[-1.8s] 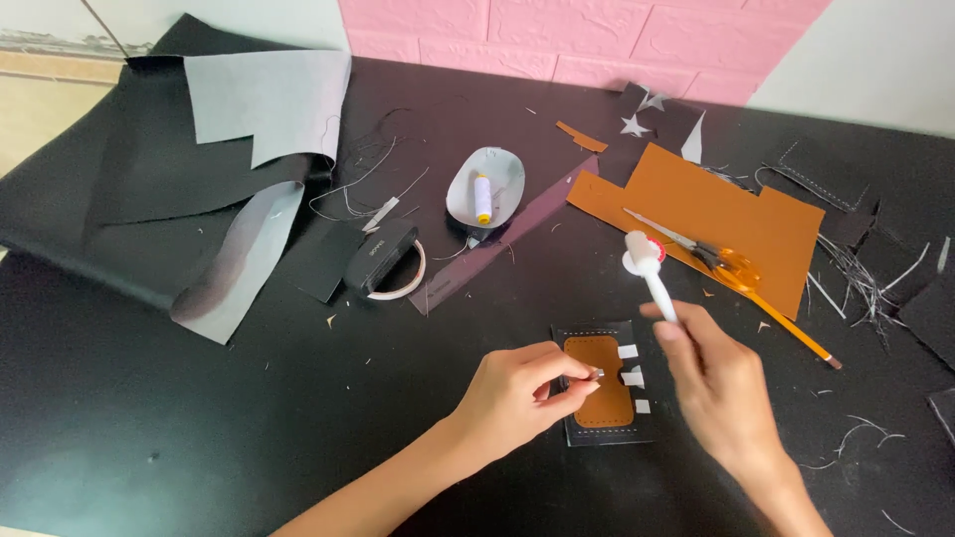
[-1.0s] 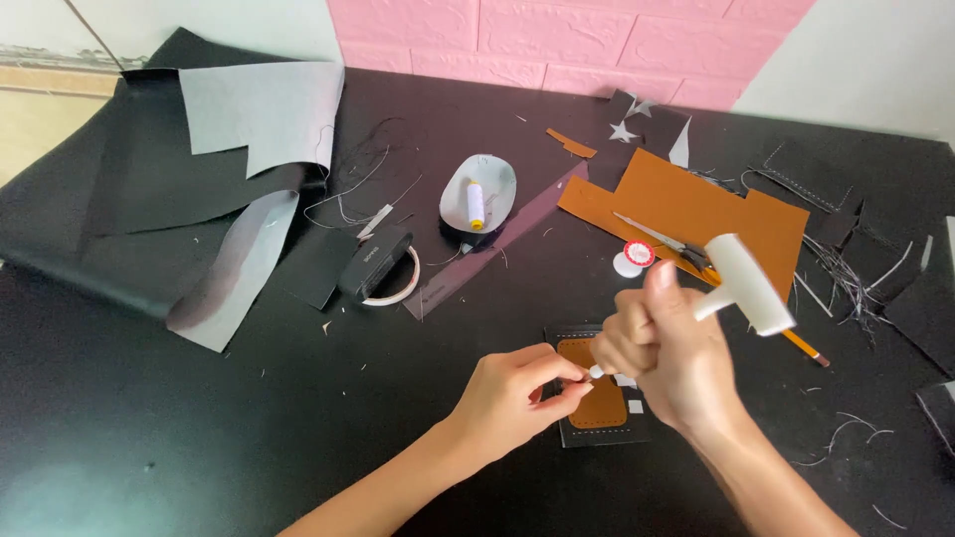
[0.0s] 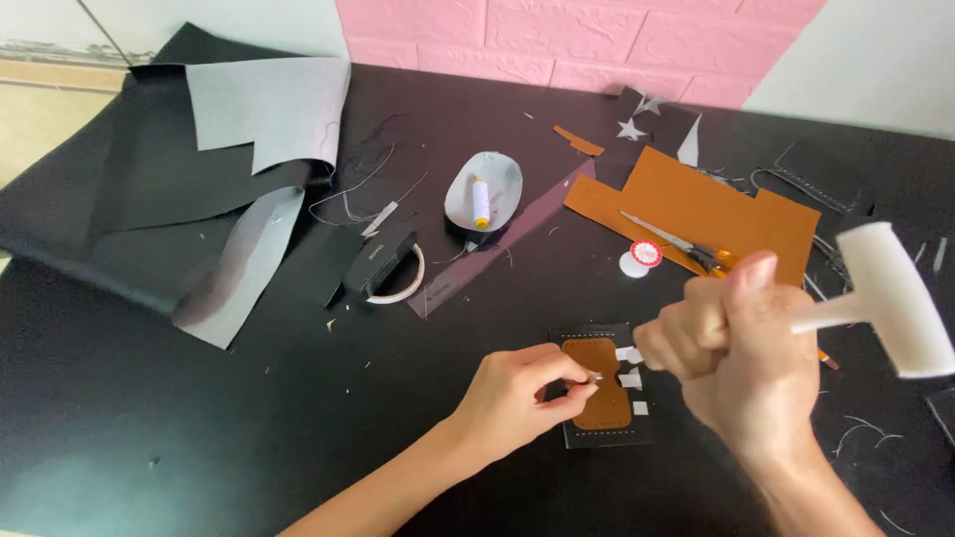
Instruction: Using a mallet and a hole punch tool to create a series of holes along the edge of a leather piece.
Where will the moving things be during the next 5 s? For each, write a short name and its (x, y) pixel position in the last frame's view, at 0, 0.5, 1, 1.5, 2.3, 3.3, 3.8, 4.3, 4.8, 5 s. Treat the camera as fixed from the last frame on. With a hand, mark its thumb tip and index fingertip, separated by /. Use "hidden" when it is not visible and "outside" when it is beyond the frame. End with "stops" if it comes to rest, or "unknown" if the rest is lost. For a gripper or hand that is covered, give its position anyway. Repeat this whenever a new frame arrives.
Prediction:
white mallet: (825, 313) (825, 317) (660, 323) (641, 377) (940, 425) (742, 354) (602, 337) stops
metal hole punch tool: (592, 379) (591, 378) (591, 377) (591, 377) (592, 378) (590, 373) (597, 385) (589, 391) (606, 391) (617, 387)
left hand: (590, 385)/(584, 387) (586, 384)/(578, 390) (588, 385)/(576, 388) (589, 387)/(580, 385) (586, 388)/(580, 387) (585, 388)/(578, 389) (589, 392)/(583, 389) (568, 406)/(576, 348) (577, 431)/(568, 353) (578, 431)/(567, 351)
right hand: (711, 280)/(708, 351) (689, 292)/(707, 355) (675, 369)/(661, 347) (673, 414)/(660, 399) (841, 483)/(829, 502) (759, 424)/(731, 430) (603, 388)/(608, 343) (573, 402)/(572, 387) (581, 403)/(580, 395) (587, 397)/(585, 392)

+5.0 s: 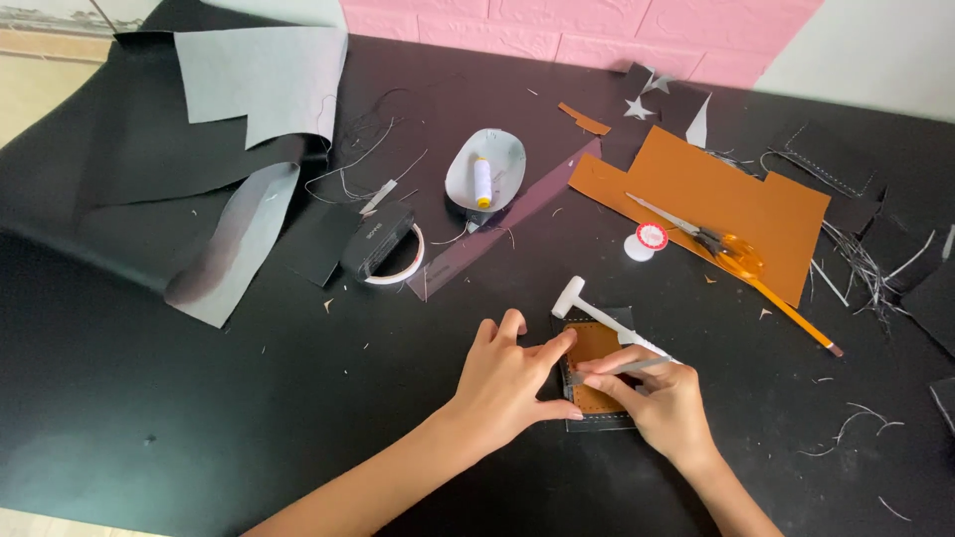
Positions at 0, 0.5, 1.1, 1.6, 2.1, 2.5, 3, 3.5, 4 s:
metal hole punch tool: (621, 370) (627, 370) (622, 373) (620, 373) (615, 367) (612, 379) (613, 380) (600, 373) (591, 347)
left hand: (579, 414)/(570, 333) (577, 415)/(571, 333) (580, 426)/(571, 333) (579, 426)/(570, 333) (581, 426)/(572, 333) (580, 424)/(572, 330) (575, 424)/(572, 332) (602, 376)/(601, 368) (592, 357)/(589, 351)

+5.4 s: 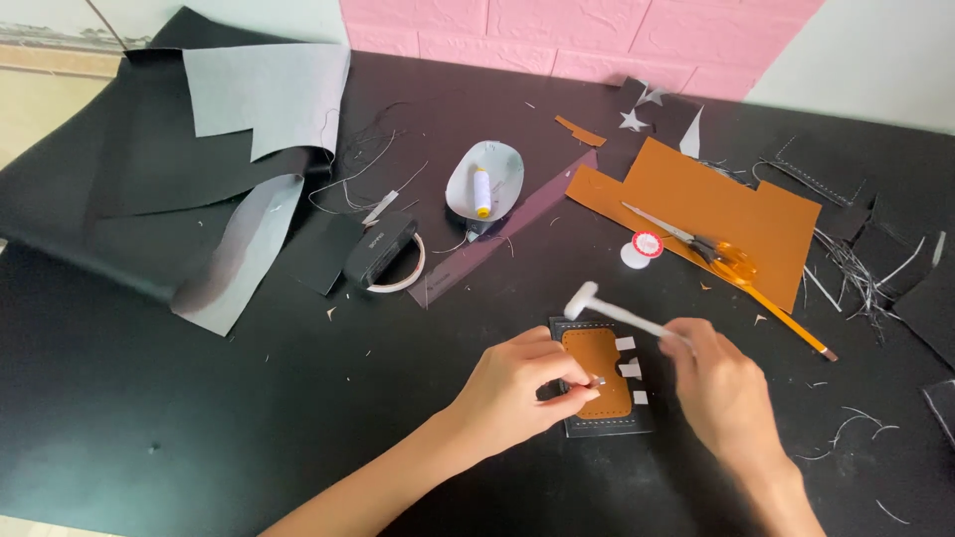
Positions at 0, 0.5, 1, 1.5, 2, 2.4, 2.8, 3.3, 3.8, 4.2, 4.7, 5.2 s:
white mallet: (627, 318) (664, 384) (665, 389) (659, 389) stops
left hand: (594, 387)/(576, 389) (593, 392)/(579, 384) (595, 391)/(585, 382) (601, 389)/(592, 377) (602, 394)/(599, 374) (599, 392)/(594, 375) (586, 379)/(595, 363) (585, 370)/(593, 364) (583, 365)/(592, 357) (584, 368)/(591, 362) (582, 364)/(589, 365) (586, 371)/(596, 362)
right hand: (673, 344)/(673, 337) (739, 433)/(721, 418) (740, 442)/(722, 419) (730, 444)/(714, 420) stops

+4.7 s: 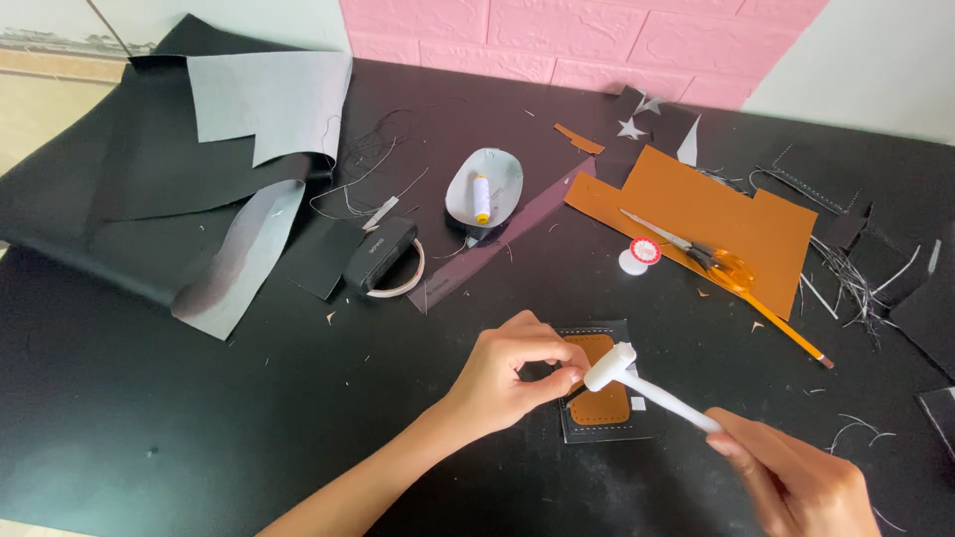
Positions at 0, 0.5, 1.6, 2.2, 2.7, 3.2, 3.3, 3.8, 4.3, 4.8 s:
white mallet: (655, 394) (654, 394) (662, 393) (718, 395) (653, 382) (700, 366) (664, 394) (682, 398) (836, 420) (683, 387)
left hand: (579, 370)/(586, 371) (583, 377)/(593, 368) (596, 401)/(596, 385) (592, 401)/(585, 392) (590, 403)/(572, 400) (586, 404)/(566, 400) (583, 405)/(567, 399) (583, 406)/(563, 402) (581, 408)/(573, 399) (580, 405)/(570, 397)
right hand: (723, 448)/(707, 426) (721, 448)/(704, 426) (727, 443)/(708, 433) (784, 444)/(775, 426) (690, 421)/(695, 419) (750, 432)/(733, 446) (731, 453)/(709, 447) (751, 455)/(723, 421) (853, 469)/(855, 494) (778, 452)/(750, 430)

